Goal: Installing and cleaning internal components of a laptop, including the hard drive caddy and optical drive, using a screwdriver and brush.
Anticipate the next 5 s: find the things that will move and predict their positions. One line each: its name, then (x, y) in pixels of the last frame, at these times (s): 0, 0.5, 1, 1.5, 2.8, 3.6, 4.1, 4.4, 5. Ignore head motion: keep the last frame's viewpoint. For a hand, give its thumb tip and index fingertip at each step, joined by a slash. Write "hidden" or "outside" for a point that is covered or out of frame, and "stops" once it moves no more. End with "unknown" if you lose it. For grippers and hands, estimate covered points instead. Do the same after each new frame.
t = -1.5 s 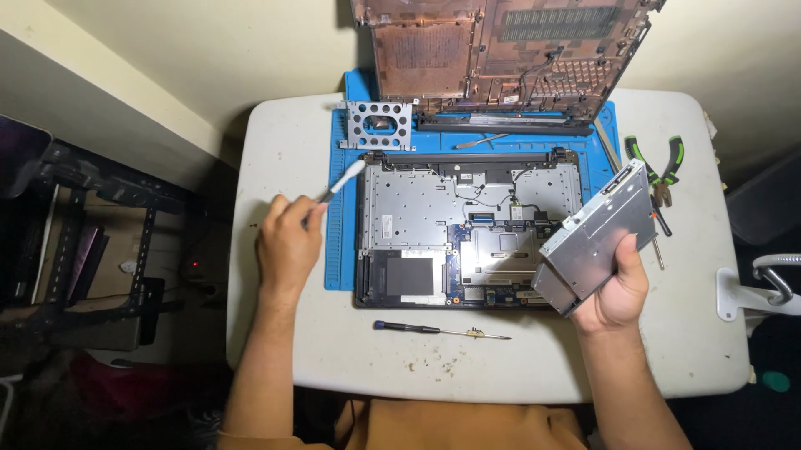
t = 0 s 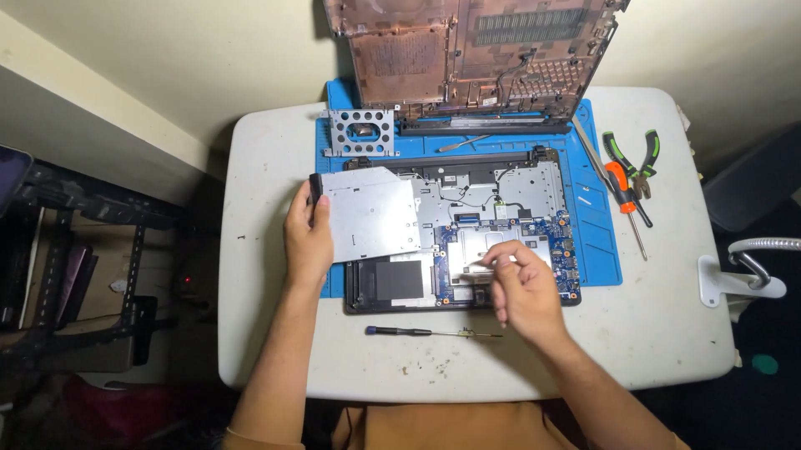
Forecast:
white and black toothbrush: hidden (305, 244) (305, 244) (305, 244) (305, 244) (305, 244) (305, 244) (295, 246) (281, 250)
silver optical drive: (368, 215) (373, 218) (378, 213) (389, 213) stops
left hand: (323, 196)/(308, 182) (349, 200)/(318, 188) (376, 200)/(325, 183) (387, 203)/(338, 186) (402, 209)/(342, 180) (410, 222)/(350, 179) (337, 210)/(314, 190) (341, 138)/(329, 133) (324, 145)/(321, 138)
right hand: (504, 256)/(483, 262) (567, 233)/(555, 244) (556, 223)/(560, 221) (530, 236)/(559, 205) (525, 241)/(564, 201) (531, 239)/(564, 204) (526, 240)/(526, 258) (471, 275)/(489, 281) (490, 244)/(490, 230)

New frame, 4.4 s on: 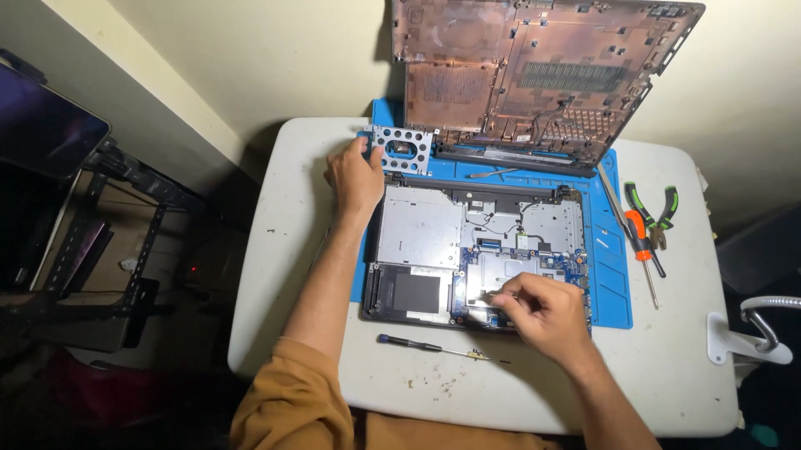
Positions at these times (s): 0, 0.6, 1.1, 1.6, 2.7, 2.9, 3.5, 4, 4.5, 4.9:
white and black toothbrush: (352, 235) (336, 238) (322, 239) (457, 258) (491, 242) (494, 243) (413, 266) (458, 274) (480, 260) (501, 267)
perforated metal hard drive caddy: (402, 150) (403, 155) (466, 253) (474, 251) (488, 271) (481, 271) (514, 256) (493, 264) stops
left hand: (379, 152)/(368, 146) (367, 155)/(364, 149) (336, 250)/(320, 238) (405, 286)/(409, 271) (430, 262)/(428, 262) (432, 262)/(430, 265) (400, 269)/(395, 271) (439, 285)/(432, 288) (428, 284)/(421, 277) (446, 289)/(438, 287)
right hand: (491, 295)/(506, 303) (512, 268)/(513, 255) (485, 261)/(465, 240) (510, 252)/(477, 237) (527, 244)/(498, 261) (519, 249)/(490, 260) (554, 240)/(526, 242) (527, 247)/(496, 249) (524, 251)/(490, 250) (529, 251)/(493, 236)

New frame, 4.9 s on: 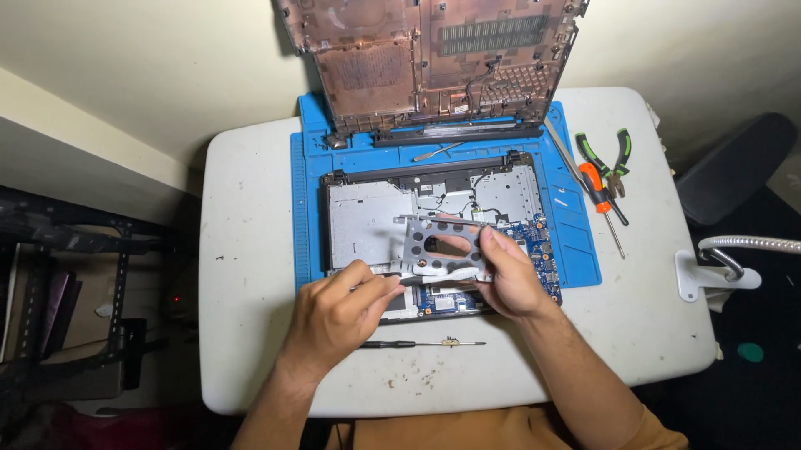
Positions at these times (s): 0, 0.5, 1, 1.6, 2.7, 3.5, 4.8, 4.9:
white and black toothbrush: (411, 280) (416, 277) (385, 264) (415, 260) (357, 275) (403, 278) (363, 266) (353, 251)
perforated metal hard drive caddy: (447, 247) (442, 259) (450, 260) (428, 279) (457, 251) (442, 251) (456, 250) (462, 244)
left hand: (398, 287)/(389, 288) (403, 280)/(403, 284) (369, 269)/(369, 277) (397, 264)/(398, 273) (341, 279)/(345, 279) (389, 283)/(388, 287) (351, 270)/(352, 270) (341, 257)/(343, 256)
right hand: (481, 229)/(445, 219) (473, 236)/(431, 236) (467, 250)/(439, 233) (450, 268)/(433, 267) (478, 244)/(450, 228) (472, 245)/(438, 235) (485, 236)/(451, 221) (489, 231)/(458, 218)

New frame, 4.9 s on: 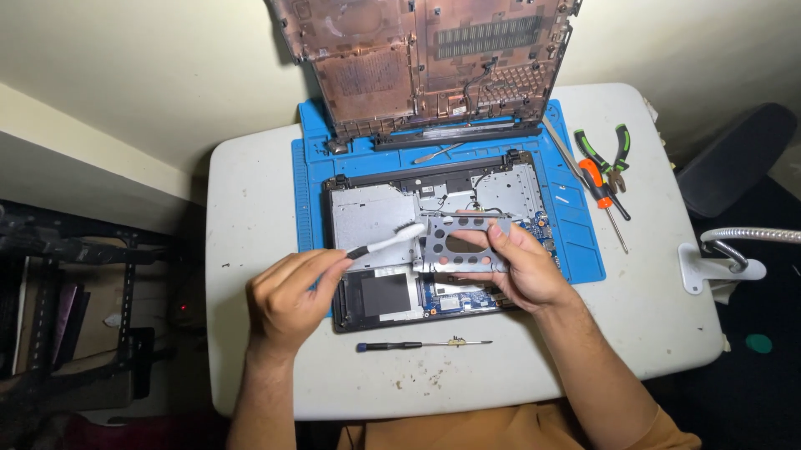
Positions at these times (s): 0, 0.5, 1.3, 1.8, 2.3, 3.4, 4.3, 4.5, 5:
white and black toothbrush: (358, 252) (367, 240) (420, 252) (371, 246) (433, 280) (399, 276) (329, 227) (364, 239) (359, 242)
perforated metal hard drive caddy: (466, 243) (464, 243) (443, 270) (468, 244) (456, 247) (462, 244) (472, 244) (432, 262) (445, 242)
left hand: (346, 259)/(348, 257) (355, 247)/(355, 248) (401, 257)/(401, 263) (354, 254)/(355, 259) (425, 288)/(419, 284) (379, 277)/(383, 283) (332, 241)/(329, 230) (388, 254)/(393, 251) (365, 259)/(364, 235)
right hand: (492, 228)/(461, 216) (486, 230)/(457, 221) (452, 267)/(431, 261) (478, 241)/(454, 230) (488, 231)/(449, 219) (498, 226)/(458, 219) (497, 251)/(460, 232) (438, 289)/(416, 280) (458, 257)/(437, 231)

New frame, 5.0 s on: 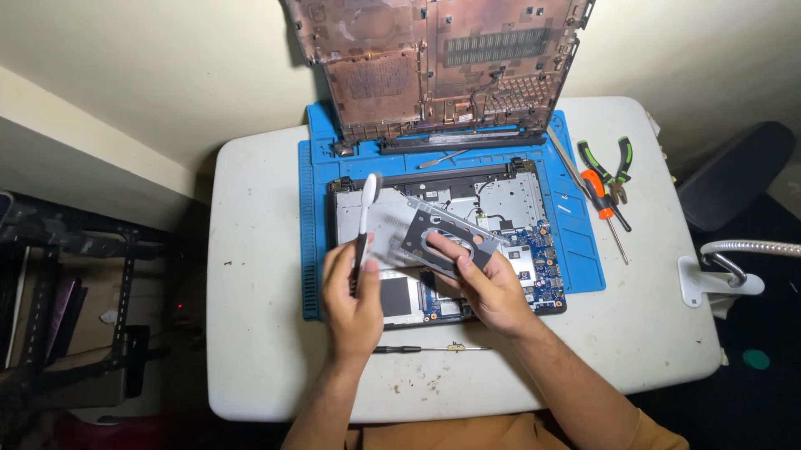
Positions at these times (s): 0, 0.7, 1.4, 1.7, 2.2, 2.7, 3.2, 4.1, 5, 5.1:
white and black toothbrush: (362, 240) (441, 270) (418, 270) (405, 263) (369, 241) (396, 254) (282, 246) (322, 324) (354, 331) (346, 340)
perforated metal hard drive caddy: (447, 244) (445, 244) (477, 219) (475, 221) (466, 231) (455, 232) (453, 240) (473, 233) stops
left hand: (368, 258)/(367, 234) (412, 289)/(437, 265) (391, 287)/(413, 269) (379, 281)/(397, 263) (348, 266)/(368, 241) (365, 273)/(388, 258) (278, 269)/(276, 248) (303, 347)/(323, 324) (332, 345)/(355, 331) (323, 346)/(348, 338)
right hand: (459, 259)/(440, 232) (495, 246)/(450, 231) (521, 225)/(486, 202) (519, 225)/(481, 207) (512, 228)/(474, 213) (504, 227)/(469, 217) (483, 225)/(456, 229) (498, 231)/(481, 221) stops

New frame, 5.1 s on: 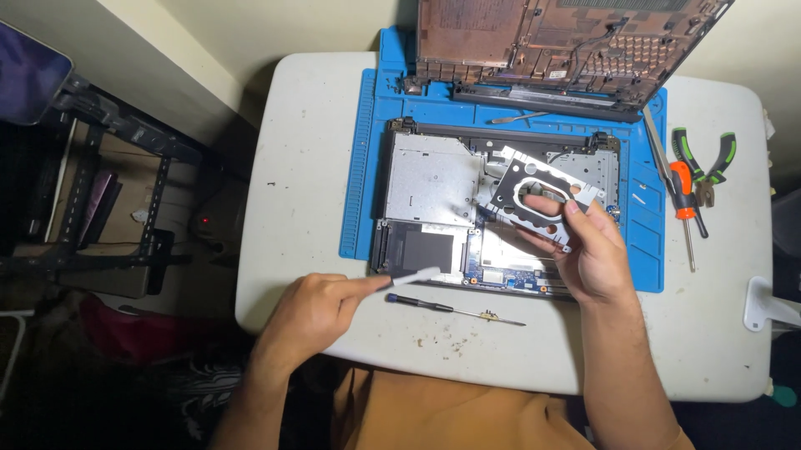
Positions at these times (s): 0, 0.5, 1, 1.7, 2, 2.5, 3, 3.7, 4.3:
white and black toothbrush: (383, 285) (341, 239) (344, 168) (353, 165) stops
perforated metal hard drive caddy: (539, 200) (536, 198) (519, 204) (439, 256) (424, 252) stops
left hand: (359, 285)/(384, 283) (334, 247)/(359, 221) (339, 187)/(340, 166) (430, 291)/(440, 240) (411, 286)/(421, 242) (416, 279)/(427, 234) (420, 284)/(427, 222) (382, 274)/(380, 224) (382, 270)/(380, 224)
right hand: (571, 205)/(550, 186) (567, 200)/(546, 188) (548, 207)/(537, 192) (464, 266)/(457, 250) (513, 221)/(512, 214) (518, 219)/(516, 214) (486, 247)/(490, 220) (463, 281)/(470, 235) (463, 280)/(470, 234)

